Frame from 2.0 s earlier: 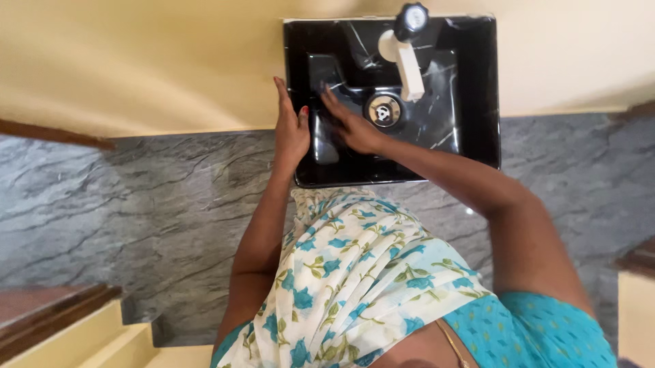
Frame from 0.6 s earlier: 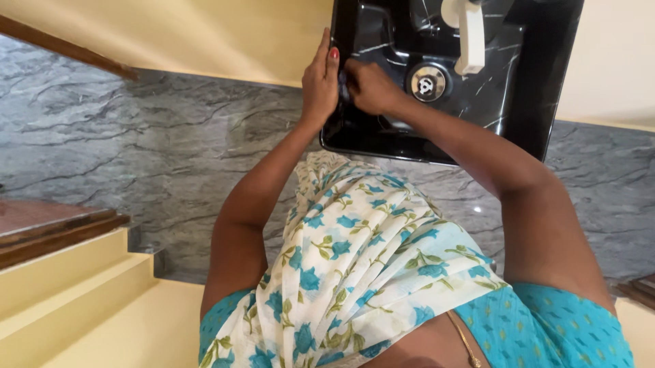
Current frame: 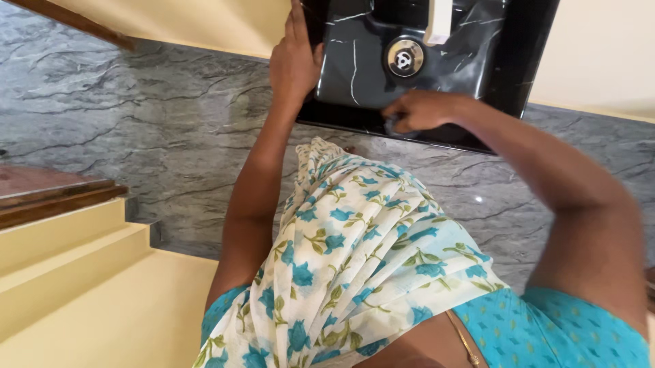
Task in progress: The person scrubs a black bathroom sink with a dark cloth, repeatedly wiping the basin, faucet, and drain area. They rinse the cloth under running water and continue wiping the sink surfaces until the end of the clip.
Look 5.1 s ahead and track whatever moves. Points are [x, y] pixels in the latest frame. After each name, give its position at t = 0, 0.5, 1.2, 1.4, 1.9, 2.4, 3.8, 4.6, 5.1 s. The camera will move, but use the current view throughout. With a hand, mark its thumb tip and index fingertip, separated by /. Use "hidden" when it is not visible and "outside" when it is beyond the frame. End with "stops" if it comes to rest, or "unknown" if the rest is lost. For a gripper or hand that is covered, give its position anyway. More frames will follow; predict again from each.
dark blue dotted cloth: [394, 125] [384, 126] [352, 60] [354, 83] [366, 58] [347, 53] [343, 1] [345, 44] [360, 7]
left hand: [321, 46]/outside [314, 42]/[307, 15] [336, 55]/[338, 47] [345, 63]/[346, 54] [342, 55]/[347, 38] [346, 46]/[347, 24] outside [302, 79]/[299, 45] [341, 28]/[327, 10]
right hand: [397, 131]/[389, 120] [391, 129]/[392, 119] [368, 59]/[375, 15] [370, 45]/[372, 38] [380, 56]/[382, 39] [360, 77]/[366, 66] outside [361, 97]/[355, 72] [344, 31]/outside

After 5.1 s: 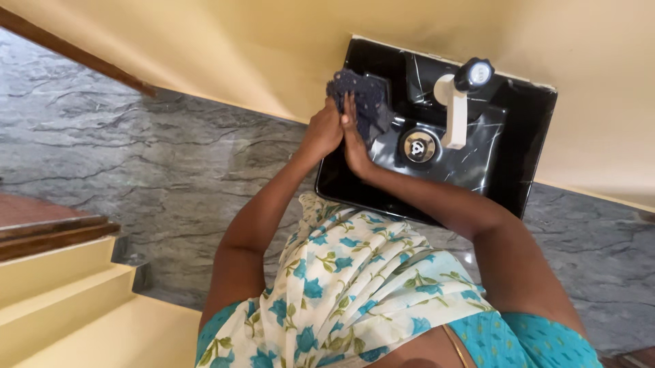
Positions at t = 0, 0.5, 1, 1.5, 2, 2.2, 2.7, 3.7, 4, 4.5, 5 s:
dark blue dotted cloth: [360, 100] [374, 47] [369, 45] [363, 76] [361, 112] [338, 143] [322, 176] [352, 142] [353, 115] [462, 102] [461, 145]
left hand: [344, 114]/[333, 100] [360, 70]/[344, 43] [362, 61]/[345, 42] [354, 106]/[338, 82] [340, 127]/[326, 106] [322, 168]/[309, 141] [321, 185]/[306, 162] [342, 152]/[346, 127] [358, 135]/[350, 102] [470, 148]/[464, 112] [473, 179]/[472, 154]
right hand: [347, 117]/[349, 94] [360, 77]/[365, 49] [362, 90]/[372, 56] [356, 105]/[361, 82] [339, 143]/[350, 112] [320, 185]/[329, 153] [347, 206]/[338, 180] [354, 169]/[345, 140] [363, 148]/[354, 116] [485, 113]/[472, 97] [484, 170]/[482, 145]

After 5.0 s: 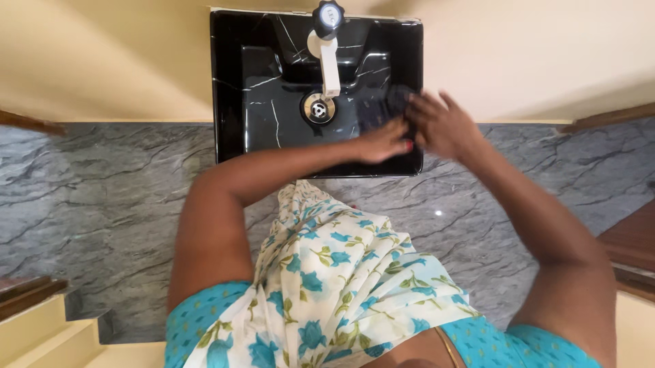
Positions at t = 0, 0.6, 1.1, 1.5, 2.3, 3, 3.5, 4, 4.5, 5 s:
dark blue dotted cloth: [391, 112] [373, 128] [346, 82] [346, 95] [329, 176] [293, 196] [272, 191] [272, 176] [302, 124] [278, 187]
left hand: [409, 144]/[405, 119] [409, 126]/[388, 109] [384, 43]/[376, 48] [380, 87]/[351, 80] [313, 199]/[313, 174] [208, 217]/[208, 186] [249, 186]/[261, 174] [251, 159]/[246, 152] [300, 139]/[292, 114] [233, 213]/[242, 194]
right hand: [416, 133]/[410, 109] [395, 136]/[406, 122] [368, 47]/[382, 44] [355, 85]/[352, 81] [329, 196]/[350, 167] [316, 208]/[311, 189] [289, 212]/[289, 187] [306, 175]/[311, 169] [307, 138]/[295, 115] [340, 221]/[325, 202]

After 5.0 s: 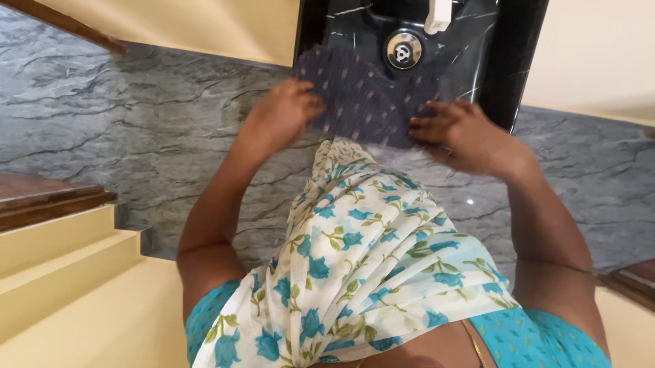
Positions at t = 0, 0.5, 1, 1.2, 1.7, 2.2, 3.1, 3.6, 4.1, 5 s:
dark blue dotted cloth: [366, 100] [349, 108] [324, 106] [339, 106] [381, 117] [375, 116] [343, 116] [363, 110] [344, 108] [366, 118]
left hand: [313, 121]/[326, 103] [320, 120]/[323, 103] [320, 115]/[320, 110] [354, 124]/[354, 119] [385, 138]/[384, 129] [355, 135]/[356, 118] [352, 125]/[355, 120] [391, 127]/[389, 124] [330, 120]/[329, 117] [368, 129]/[369, 125]
right hand: [426, 148]/[414, 125] [341, 119]/[338, 102] [373, 123]/[369, 109] [398, 130]/[394, 116] [396, 158]/[409, 127] [371, 140]/[373, 115] [392, 135]/[385, 117] [391, 142]/[403, 115] [337, 132]/[344, 109] [386, 144]/[391, 119]

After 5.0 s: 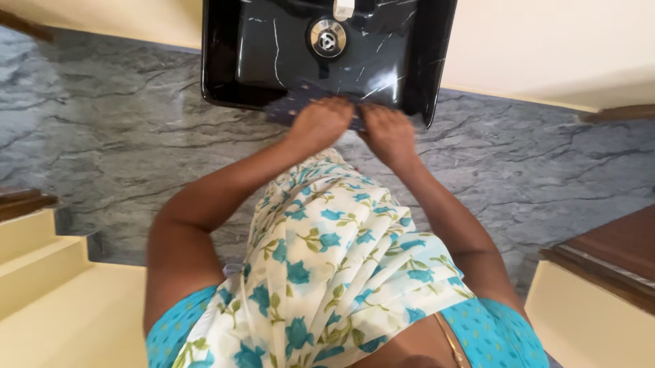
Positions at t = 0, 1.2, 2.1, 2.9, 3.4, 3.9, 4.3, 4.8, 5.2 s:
dark blue dotted cloth: [338, 106] [412, 57] [407, 14] [460, 106] [394, 116] [314, 99] [325, 71] [315, 65] [323, 43]
left hand: [341, 118]/[341, 113] [402, 106]/[385, 59] [397, 85]/[393, 50] [438, 117]/[440, 110] [342, 91]/[345, 90] [259, 78]/[266, 61] [306, 23]/[290, 1] [321, 28]/outside outside
right hand: [360, 132]/[364, 106] [425, 45]/[476, 2] outside [455, 120]/[485, 102] [371, 130]/[381, 109] [327, 95]/[326, 73] [330, 37]/[335, 24] [318, 37]/[312, 27] outside

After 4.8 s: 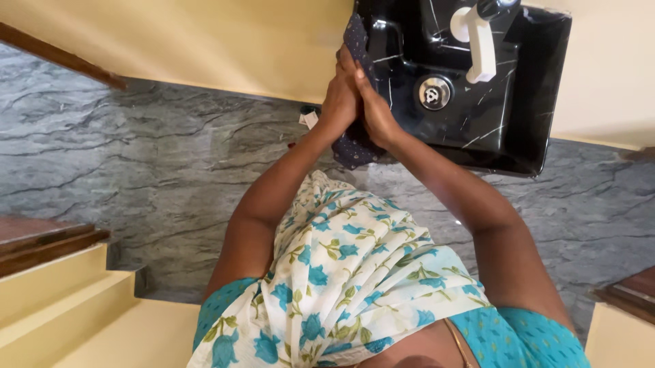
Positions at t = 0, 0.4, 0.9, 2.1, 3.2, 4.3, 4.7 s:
dark blue dotted cloth: [356, 97] [363, 79] [375, 33] outside outside [466, 26] [452, 31]
left hand: [363, 66]/[341, 40] [373, 6]/outside [374, 41]/outside [369, 80]/[347, 31] [378, 85]/[352, 34] [382, 83]/[368, 46] [379, 82]/[367, 48]
right hand: [361, 73]/[355, 65] [380, 27]/[367, 15] [376, 15]/outside [422, 19]/outside outside outside outside

